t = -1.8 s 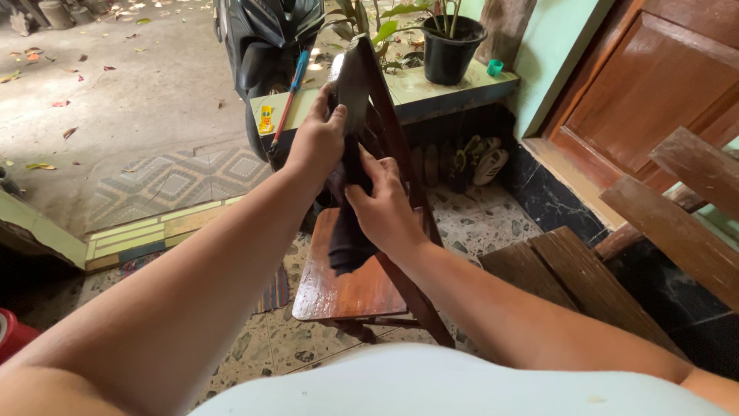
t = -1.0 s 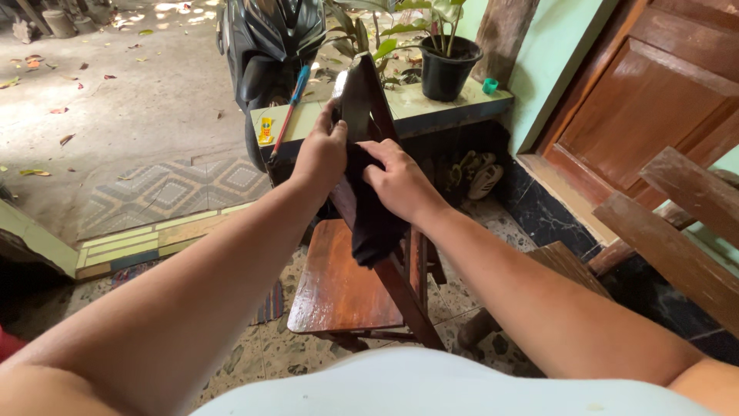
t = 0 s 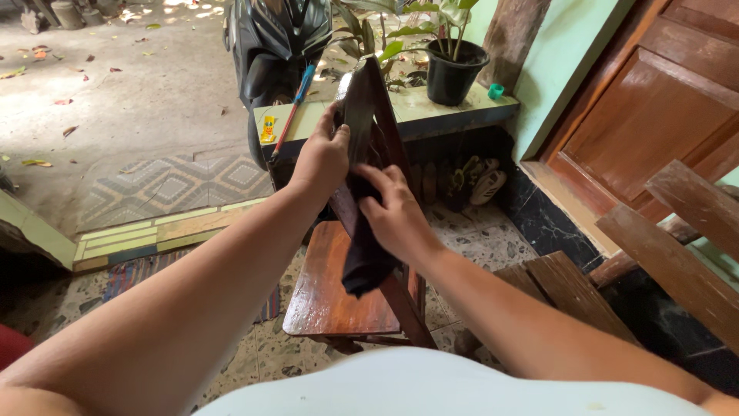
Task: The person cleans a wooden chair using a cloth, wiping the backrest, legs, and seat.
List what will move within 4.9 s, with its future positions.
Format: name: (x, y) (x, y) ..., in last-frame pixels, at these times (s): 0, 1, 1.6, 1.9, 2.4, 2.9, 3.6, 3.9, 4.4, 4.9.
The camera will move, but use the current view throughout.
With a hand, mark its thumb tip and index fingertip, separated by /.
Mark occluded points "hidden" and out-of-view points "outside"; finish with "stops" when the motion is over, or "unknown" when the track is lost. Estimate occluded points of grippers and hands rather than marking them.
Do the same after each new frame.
black cloth: (366, 240) (378, 129) (388, 112) (385, 109) (388, 107) (411, 153) (391, 122) (393, 129) (413, 193) (410, 185)
left hand: (345, 129)/(335, 102) (366, 142)/(334, 103) (383, 115)/(367, 71) (382, 97)/(383, 69) (382, 98)/(377, 67) (388, 98)/(379, 67) (382, 86)/(374, 63) stops
right hand: (367, 200)/(358, 170) (383, 128)/(377, 84) (391, 89)/(384, 53) (390, 96)/(383, 55) (392, 86)/(383, 53) (407, 119)/(396, 99) (398, 131)/(393, 86) (394, 108)/(393, 72) (404, 161)/(405, 143) (404, 159)/(393, 145)

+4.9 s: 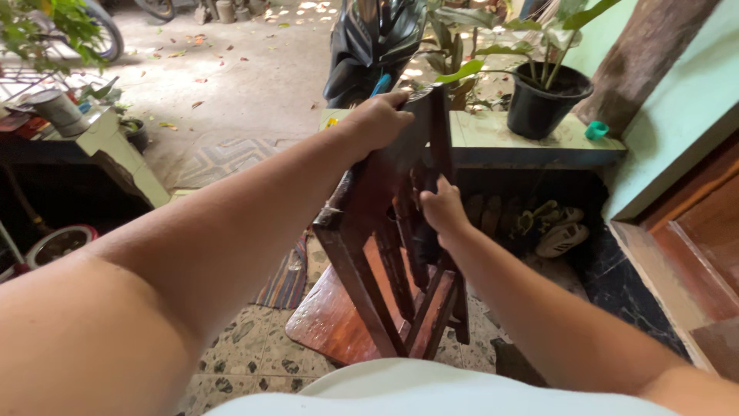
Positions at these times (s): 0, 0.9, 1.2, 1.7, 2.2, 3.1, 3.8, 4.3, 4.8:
black cloth: (426, 225) (410, 293) (388, 269) (390, 323) (384, 335) (364, 311) (367, 312) (356, 251) (345, 284)
left hand: (412, 118)/(411, 94) (374, 188)/(377, 196) (368, 185)/(370, 192) (359, 181)/(365, 188) (363, 183)/(368, 185) (348, 169)/(356, 174) (345, 168)/(353, 172) (363, 170)/(370, 180) (359, 170)/(364, 180)
right hand: (424, 197)/(420, 179) (406, 264)/(405, 229) (379, 229)/(384, 193) (382, 287)/(386, 263) (380, 291)/(389, 279) (363, 270)/(372, 245) (365, 268)/(369, 256) (364, 217)/(382, 186) (360, 245)/(379, 209)

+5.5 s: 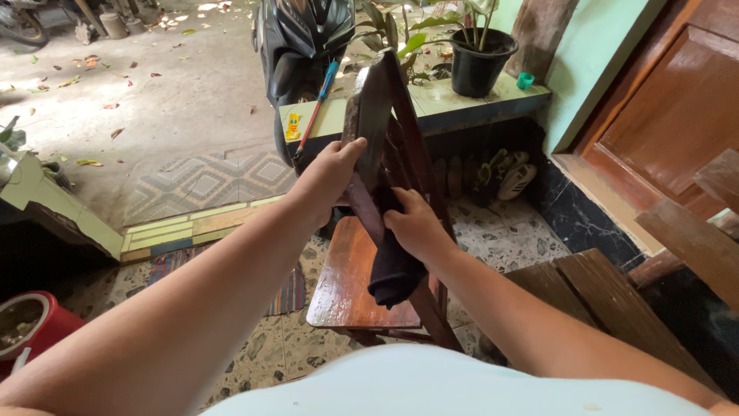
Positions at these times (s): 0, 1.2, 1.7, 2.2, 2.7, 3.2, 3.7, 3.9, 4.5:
black cloth: (394, 260) (367, 254) (368, 277) (350, 256) (347, 252) (385, 241) (374, 243) (396, 247) (398, 244)
left hand: (360, 141)/(364, 150) (362, 141)/(367, 150) (355, 144)/(359, 151) (368, 144)/(371, 152) (373, 144)/(374, 155) (379, 148)/(378, 161) (366, 147)/(368, 157) (364, 147)/(367, 156) (353, 143)/(365, 156)
right hand: (390, 216)/(386, 196) (383, 228)/(396, 201) (397, 256)/(399, 259) (389, 247)/(391, 254) (372, 237)/(377, 211) (387, 182)/(386, 160) (373, 190)/(365, 163) (383, 192)/(382, 170) (380, 194)/(374, 178)

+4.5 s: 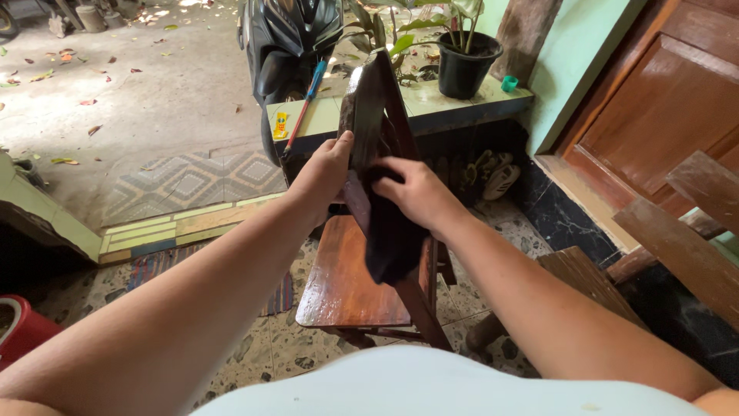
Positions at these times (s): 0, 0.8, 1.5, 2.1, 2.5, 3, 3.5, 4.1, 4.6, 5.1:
black cloth: (391, 233) (367, 217) (360, 217) (362, 217) (377, 240) (385, 273) (364, 233) (348, 204) (393, 288) (372, 271)
left hand: (347, 134)/(358, 148) (348, 132)/(358, 146) (344, 132)/(354, 145) (346, 129)/(358, 142) (345, 131)/(355, 144) (343, 135)/(350, 146) (339, 134)/(344, 144) (334, 132)/(346, 141) (321, 136)/(327, 139) (323, 149)/(324, 151)
right hand: (375, 184)/(367, 169) (368, 167)/(358, 148) (357, 173)/(352, 148) (361, 167)/(356, 140) (370, 192)/(366, 174) (381, 224)/(371, 213) (360, 189)/(354, 173) (350, 164)/(369, 125) (382, 249)/(374, 241) (367, 231)/(359, 214)

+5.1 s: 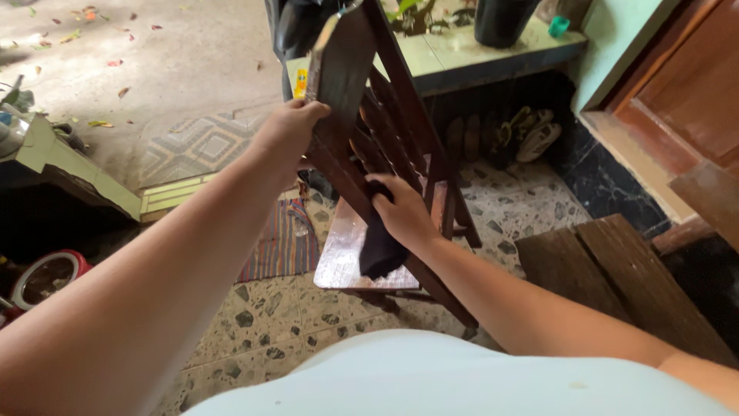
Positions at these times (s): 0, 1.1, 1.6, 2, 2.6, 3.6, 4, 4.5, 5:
black cloth: (381, 239) (390, 267) (422, 292) (416, 286) (428, 291) (418, 287) (422, 245) (406, 245) (425, 271)
left hand: (323, 108)/(327, 110) (326, 164)/(320, 163) (371, 208)/(355, 202) (374, 222)/(355, 216) (381, 226)/(364, 221) (379, 224)/(363, 222) (378, 229)/(361, 226) (379, 227)/(364, 224) (387, 228)/(370, 224)
right hand: (375, 197)/(368, 179) (381, 230)/(374, 229) (408, 259)/(397, 253) (406, 263)/(393, 250) (421, 275)/(407, 255) (418, 271)/(411, 254) (424, 224)/(424, 213) (411, 265)/(395, 256) (429, 274)/(408, 255)

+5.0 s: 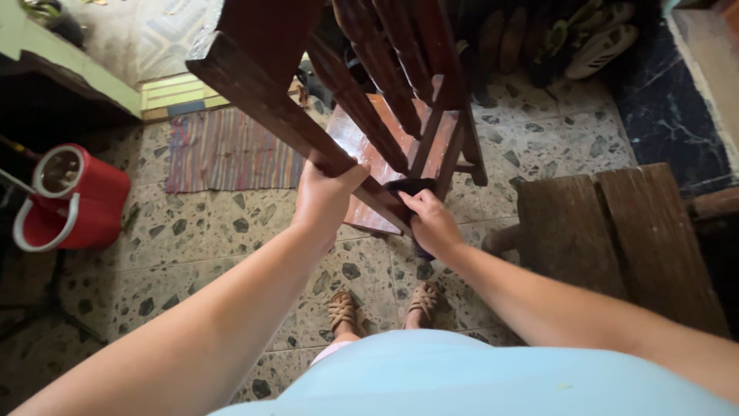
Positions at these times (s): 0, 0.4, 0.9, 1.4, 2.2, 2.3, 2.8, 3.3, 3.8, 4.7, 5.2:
black cloth: (416, 214) (409, 232) (404, 234) (389, 225) (423, 215) (426, 196) (428, 211) (448, 189) (458, 167) (461, 185) (444, 243)
left hand: (366, 166)/(349, 159) (360, 167)/(344, 160) (358, 168)/(341, 160) (371, 182)/(346, 163) (387, 208)/(360, 194) (390, 212)/(363, 198) (401, 209)/(371, 202) (406, 210)/(375, 204) (405, 214)/(374, 207) (404, 213)/(376, 207) (403, 208)/(375, 203)
right hand: (420, 218)/(399, 194) (407, 209)/(395, 193) (404, 219)/(393, 197) (398, 221)/(397, 189) (426, 219)/(420, 206) (432, 198)/(436, 191) (439, 240)/(424, 217) (440, 204)/(445, 191) (454, 176)/(456, 165) (466, 178)/(467, 174) (444, 255)/(444, 245)

